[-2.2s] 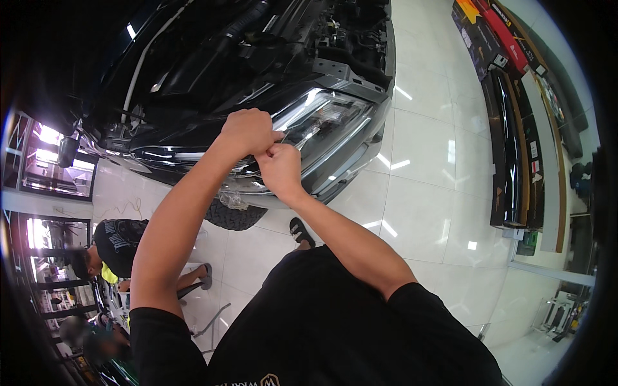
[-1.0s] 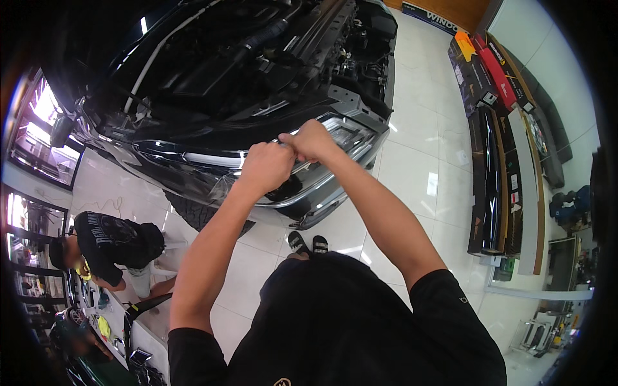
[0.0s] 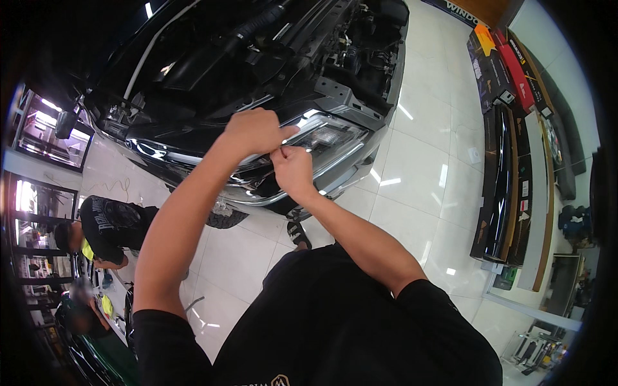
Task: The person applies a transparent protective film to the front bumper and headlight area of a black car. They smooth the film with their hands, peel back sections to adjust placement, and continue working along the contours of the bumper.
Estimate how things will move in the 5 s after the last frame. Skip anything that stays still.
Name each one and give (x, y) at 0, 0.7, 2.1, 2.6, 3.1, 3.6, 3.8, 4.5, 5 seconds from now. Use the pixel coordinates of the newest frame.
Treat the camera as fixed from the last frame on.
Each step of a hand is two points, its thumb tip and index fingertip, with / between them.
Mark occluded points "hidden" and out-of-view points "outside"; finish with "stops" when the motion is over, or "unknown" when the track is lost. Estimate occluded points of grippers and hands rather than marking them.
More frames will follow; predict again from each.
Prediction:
transparent protective film: (267, 162) (288, 149) (288, 158) (308, 139) (300, 140) (302, 147) (300, 147) (301, 152) (294, 143)
left hand: (288, 135)/(265, 138) (279, 141)/(269, 147) (284, 157)/(277, 157) (309, 129)/(283, 131) (299, 131)/(286, 136) (298, 133)/(288, 139) (297, 134)/(288, 140) (294, 144)/(287, 147) (310, 120)/(291, 125)
right hand: (272, 147)/(276, 162) (267, 154)/(266, 162) (285, 138)/(288, 154) (281, 140)/(281, 152) (285, 146)/(286, 154) (291, 117)/(307, 132) (294, 118)/(305, 123) (304, 126)/(306, 140) (303, 128)/(301, 142)

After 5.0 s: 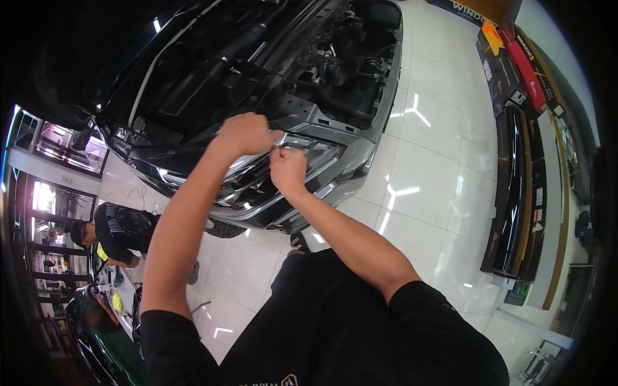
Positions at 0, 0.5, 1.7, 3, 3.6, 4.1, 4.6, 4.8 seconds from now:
transparent protective film: (263, 162) (283, 150) (282, 166) (311, 154) (303, 158) (303, 160) (301, 164) (301, 166)
left hand: (275, 140)/(258, 146) (281, 144)/(272, 147) (274, 159)/(273, 158) (299, 146)/(295, 139) (299, 153)/(290, 153) (296, 157)/(290, 157) (292, 160)/(289, 160) (291, 162)/(287, 162)
right hand: (272, 147)/(273, 160) (266, 153)/(268, 160) (285, 140)/(285, 153) (285, 152)/(285, 159) (293, 164)/(292, 173) (300, 136)/(302, 153) (304, 143)/(301, 153) (305, 145)/(301, 157)

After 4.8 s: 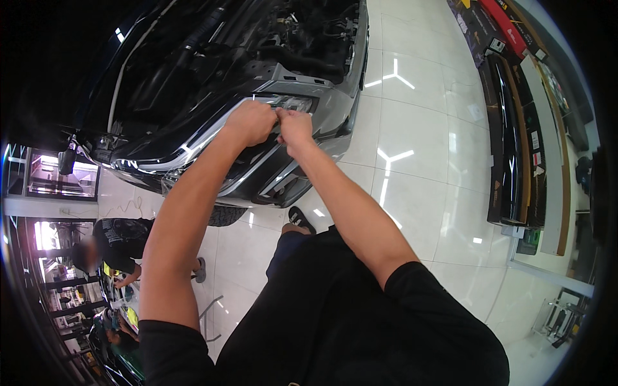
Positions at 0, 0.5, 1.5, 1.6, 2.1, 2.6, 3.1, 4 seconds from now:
transparent protective film: (276, 127) (272, 126) (287, 127) (283, 132) (293, 125) (291, 127) (290, 126) (262, 123)
left hand: (264, 125)/(261, 126) (269, 120)/(261, 120) (277, 121)/(277, 117) (280, 120)/(278, 119) (283, 120)/(282, 121) (282, 125)/(279, 125) (280, 132)/(277, 132) (301, 117)/(300, 116)
right hand: (277, 107)/(275, 119) (278, 113)/(274, 129) (273, 129)/(270, 141) (284, 129)/(281, 147) (291, 98)/(289, 117) (293, 108)/(285, 121) (294, 113)/(286, 125) (286, 123)/(284, 130)

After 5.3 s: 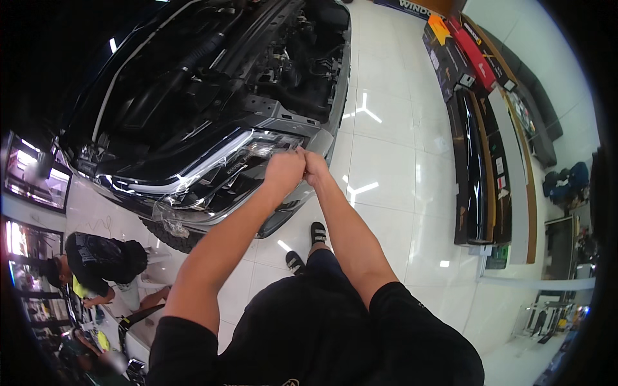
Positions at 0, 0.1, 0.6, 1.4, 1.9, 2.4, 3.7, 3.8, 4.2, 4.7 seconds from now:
transparent protective film: (246, 170) (246, 169) (244, 175) (240, 172) (234, 177) (230, 175) (227, 177) (227, 177) (228, 176) (237, 179)
left hand: (299, 170)/(296, 163) (304, 184)/(295, 176) (299, 150)/(306, 165) (292, 163)/(292, 178) (289, 171)/(288, 189) (285, 178)/(284, 194) (279, 190)/(277, 206) (279, 190)/(277, 205) (288, 188)/(288, 199) (296, 184)/(298, 197)
right hand: (298, 145)/(295, 153) (297, 147)/(296, 156) (299, 156)/(301, 164) (298, 171)/(295, 178) (292, 178)/(293, 187) (289, 186)/(288, 195) (281, 198)/(279, 210) (281, 199)/(279, 210) (283, 158)/(292, 149) (272, 141)/(276, 141)

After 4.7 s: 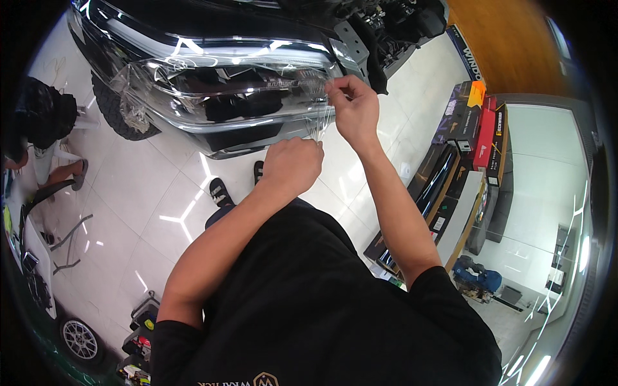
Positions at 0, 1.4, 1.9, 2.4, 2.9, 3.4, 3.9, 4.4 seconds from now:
transparent protective film: (251, 95) (248, 97) (240, 85) (229, 85) (236, 83) (224, 85) (216, 87) (213, 91)
left hand: (317, 148)/(306, 159) (314, 151)/(298, 162) (325, 156)/(294, 162) (295, 119)/(280, 130) (320, 67)/(302, 92) (295, 75)/(283, 82) (282, 92)/(270, 98) (279, 102)/(272, 107)
right hand: (328, 85)/(329, 88) (317, 108)/(320, 107) (314, 102)/(316, 102) (314, 102)/(316, 104) (311, 108)/(313, 108) (310, 108)/(310, 107) (304, 117)/(300, 106) (282, 89)/(297, 90)

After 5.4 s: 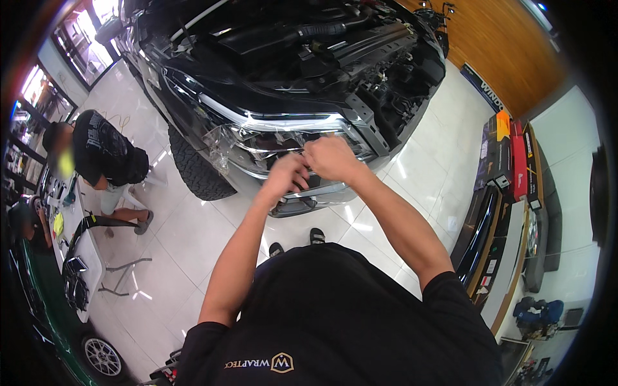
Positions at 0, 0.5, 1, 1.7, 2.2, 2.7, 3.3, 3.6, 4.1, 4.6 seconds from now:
transparent protective film: (259, 150) (256, 147) (257, 146) (244, 144) (241, 147) (240, 150) (226, 147) (228, 146) stops
left hand: (302, 160)/(308, 163) (293, 133)/(291, 147) (288, 142)/(289, 159) (290, 153)/(293, 158) (295, 159)/(294, 163) (293, 163)/(290, 167) (248, 116)/(256, 137) (247, 122)/(256, 137) (246, 131)/(252, 148) (209, 139)/(207, 147)
right hand: (309, 155)/(315, 157) (308, 161)/(309, 162) (305, 166)/(309, 161) (275, 148)/(278, 144) (283, 153)/(287, 152) (276, 151)/(289, 154) (274, 151)/(289, 153) (275, 152)/(290, 155) stops

